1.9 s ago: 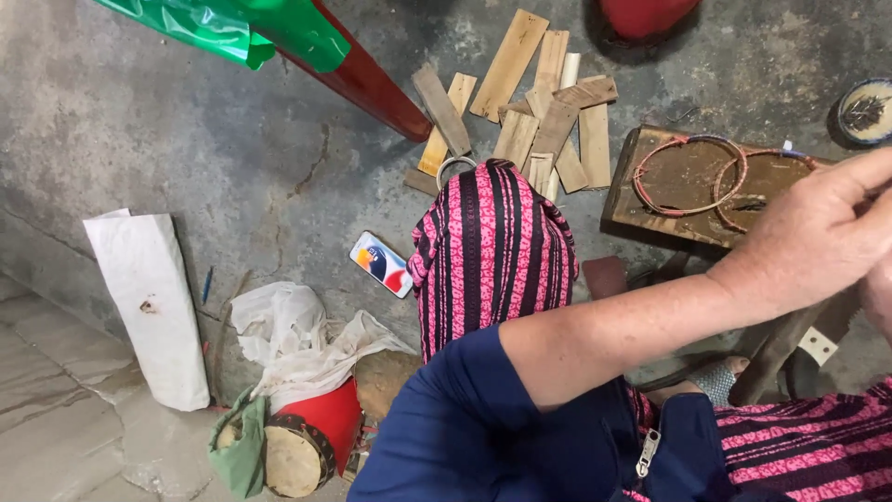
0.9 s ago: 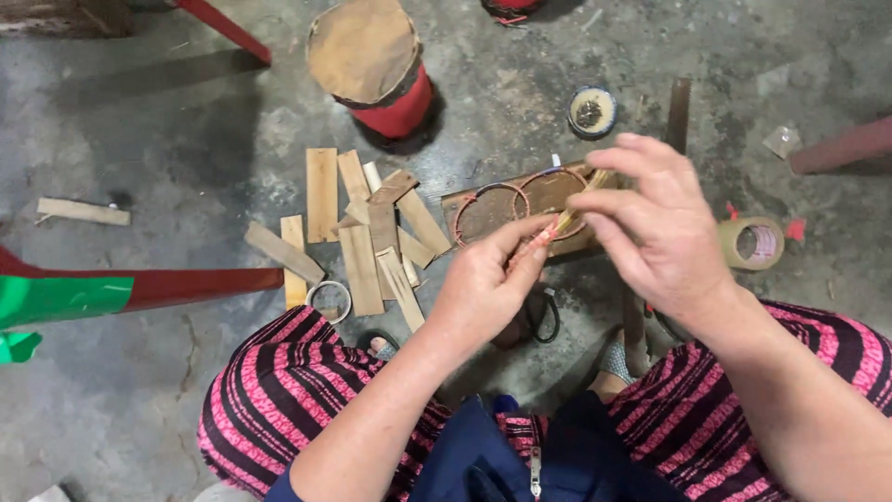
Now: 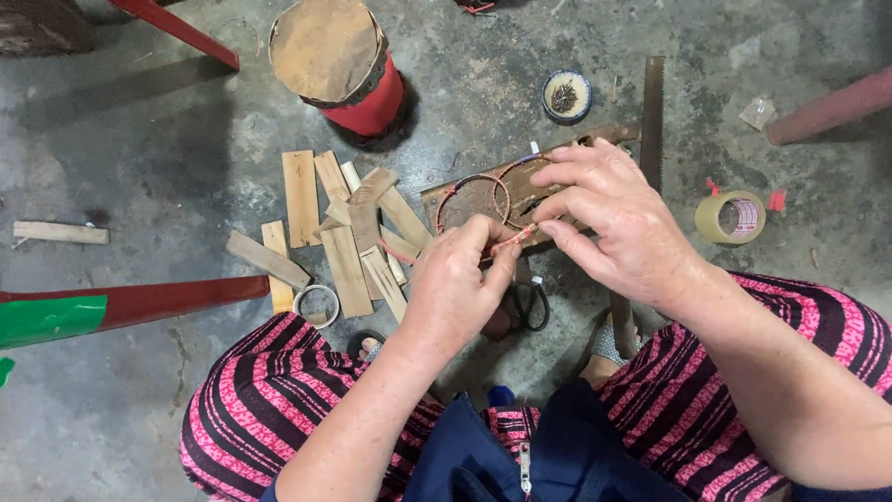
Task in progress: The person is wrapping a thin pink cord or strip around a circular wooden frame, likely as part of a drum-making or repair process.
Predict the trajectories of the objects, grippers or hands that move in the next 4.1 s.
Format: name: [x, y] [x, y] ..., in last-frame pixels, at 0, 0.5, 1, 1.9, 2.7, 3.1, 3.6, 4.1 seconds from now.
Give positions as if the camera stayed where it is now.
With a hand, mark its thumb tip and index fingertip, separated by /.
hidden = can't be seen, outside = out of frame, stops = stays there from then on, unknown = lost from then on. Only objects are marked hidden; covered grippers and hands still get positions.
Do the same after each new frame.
curved bamboo strip: [499, 245] [489, 247] [499, 241] [385, 235] [515, 243] [504, 268] [497, 315] [474, 307]
thin pink cord: [499, 245] [496, 245] [513, 236] [381, 234] [523, 240] [504, 268] [497, 315] [474, 307]
left hand: [513, 247]/[501, 247] [511, 245]/[502, 243] [507, 241]/[501, 243] [492, 232]/[504, 226] [520, 246]/[523, 243] [505, 233]/[523, 239] [511, 240]/[532, 225] [501, 228]/[526, 223]
right hand: [544, 221]/[543, 219] [544, 222]/[546, 224] [541, 228]/[542, 226] [561, 215]/[570, 201] [562, 199]/[559, 190] [558, 203]/[538, 154] [550, 189]/[541, 181] [542, 189]/[529, 173]

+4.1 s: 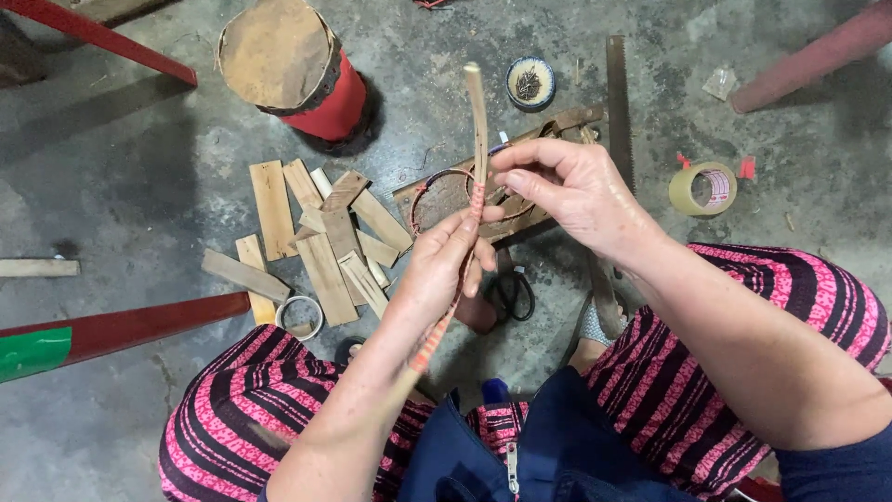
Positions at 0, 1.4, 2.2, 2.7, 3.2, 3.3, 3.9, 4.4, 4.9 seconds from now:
curved bamboo strip: [453, 300] [447, 331] [445, 326] [414, 237] [413, 219] [421, 205] [466, 206] [500, 120] [476, 115]
thin pink cord: [453, 300] [444, 336] [439, 340] [422, 257] [413, 219] [421, 205] [466, 206] [500, 120] [476, 115]
left hand: [472, 218]/[497, 211] [487, 226]/[511, 251] [482, 217]/[507, 242] [382, 169]/[412, 150] [392, 169]/[410, 148] [404, 173]/[418, 150] [447, 193]/[450, 147] [480, 216]/[483, 165] [483, 217]/[483, 174]
right hand: [505, 175]/[491, 160] [503, 197]/[498, 198] [505, 195]/[500, 196] [500, 243]/[479, 244] [516, 258]/[500, 230] [524, 237]/[510, 206] [498, 261]/[496, 263] [522, 232]/[497, 218] [523, 221]/[497, 176]

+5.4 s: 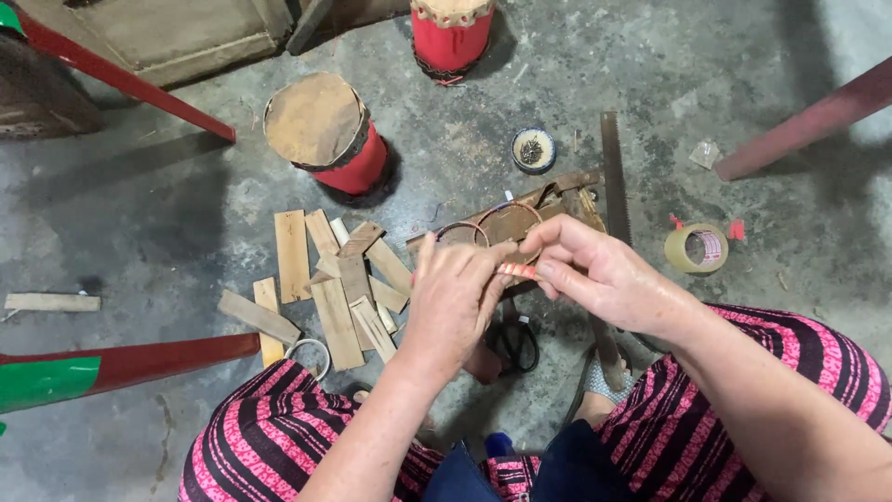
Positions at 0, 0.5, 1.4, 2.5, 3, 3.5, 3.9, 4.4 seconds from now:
curved bamboo strip: [509, 269] [502, 262] [511, 261] [513, 262] [512, 267] [480, 274] [506, 266] [485, 283]
thin pink cord: [516, 269] [510, 258] [517, 257] [515, 258] [525, 259] [495, 251] [518, 255] [525, 267]
left hand: [511, 279]/[514, 246] [506, 274]/[500, 243] [511, 276]/[512, 255] [508, 273]/[514, 258] [511, 271]/[523, 257] [493, 266]/[502, 258] [510, 270]/[520, 263] [521, 285]/[522, 266]
right hand: [546, 263]/[523, 255] [530, 256]/[523, 240] [534, 249]/[522, 236] [521, 248]/[533, 245] [548, 243]/[555, 243] [561, 222]/[567, 200] [546, 236]/[547, 234] [533, 271]/[536, 238]

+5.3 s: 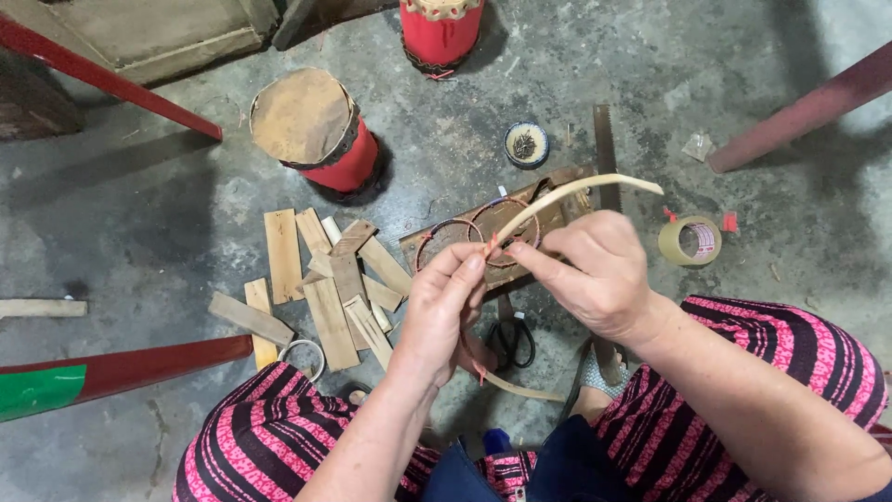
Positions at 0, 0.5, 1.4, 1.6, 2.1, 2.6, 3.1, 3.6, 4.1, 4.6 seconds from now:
curved bamboo strip: [467, 279] [496, 265] [469, 275] [492, 262] [463, 268] [489, 281] [471, 254] [493, 291] [474, 250] [496, 306]
thin pink cord: [489, 248] [506, 254] [508, 252] [509, 247] [492, 241] [535, 259] [489, 259] [535, 246] [497, 270] [508, 273]
left hand: [478, 255]/[495, 253] [496, 268]/[507, 264] [502, 278]/[506, 264] [498, 265]/[495, 244] [470, 254]/[488, 256] [504, 273]/[516, 274] [477, 255]/[479, 254] [505, 293]/[514, 291] [469, 255]/[477, 270] [503, 310]/[514, 335]
right hand: [523, 256]/[516, 253] [523, 263]/[500, 225] [511, 260]/[509, 248] [526, 248]/[519, 239] [516, 259]/[504, 252] [569, 227]/[534, 204] [536, 308]/[485, 286] [555, 235]/[520, 189] [542, 307]/[486, 298] [536, 266]/[495, 236]

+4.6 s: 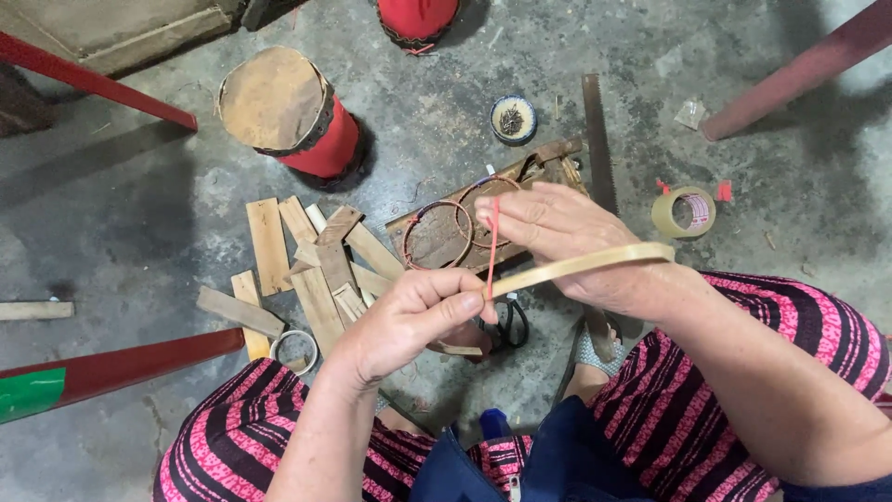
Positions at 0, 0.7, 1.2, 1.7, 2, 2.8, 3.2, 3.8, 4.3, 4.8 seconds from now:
curved bamboo strip: [481, 293] [494, 321] [451, 243] [474, 273] [479, 270] [451, 254] [420, 233] [481, 264] [431, 230] [479, 260]
thin pink cord: [492, 258] [545, 282] [486, 249] [499, 231] [514, 225] [509, 210] [469, 247] [535, 200] [463, 249] [505, 212]
left hand: [488, 298]/[500, 322] [496, 322]/[508, 351] [453, 243]/[458, 268] [475, 275]/[507, 286] [478, 279]/[509, 276] [460, 257]/[469, 237] [428, 232]/[442, 242] [479, 268]/[503, 261] [443, 229]/[451, 212] [483, 258]/[511, 272]
right hand: [522, 249]/[478, 219] [610, 255]/[537, 250] [525, 295]/[512, 284] [572, 214]/[510, 203] [564, 213]/[541, 198] [558, 271]/[512, 184] [522, 318]/[492, 319] [587, 195]/[537, 164] [527, 314]/[487, 295] [558, 215]/[523, 188]

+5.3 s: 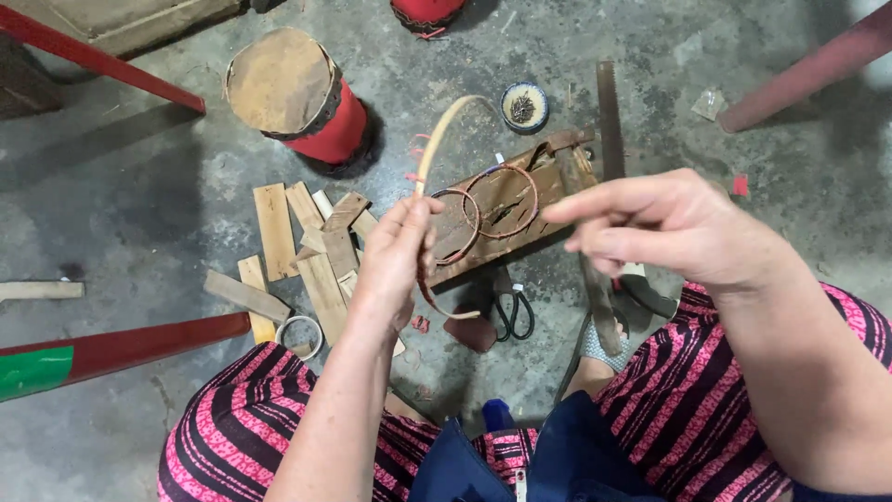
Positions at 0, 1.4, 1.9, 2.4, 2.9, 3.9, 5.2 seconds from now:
curved bamboo strip: [418, 202] [478, 242] [504, 280] [470, 236] [489, 307] [432, 217] [469, 308]
thin pink cord: [417, 167] [553, 191] [541, 229] [518, 220] [567, 220] [519, 234] [557, 227]
left hand: [419, 204]/[441, 209] [491, 247]/[482, 259] [492, 264]/[503, 312] [467, 236]/[487, 256] [483, 310]/[490, 350] [431, 215]/[455, 222] [463, 302]/[477, 325]
right hand: [589, 249]/[553, 220] [568, 170]/[548, 183] [562, 190]/[544, 210] [556, 245]/[539, 262] [627, 140]/[612, 144] [605, 226]/[590, 251] [634, 127]/[624, 115]

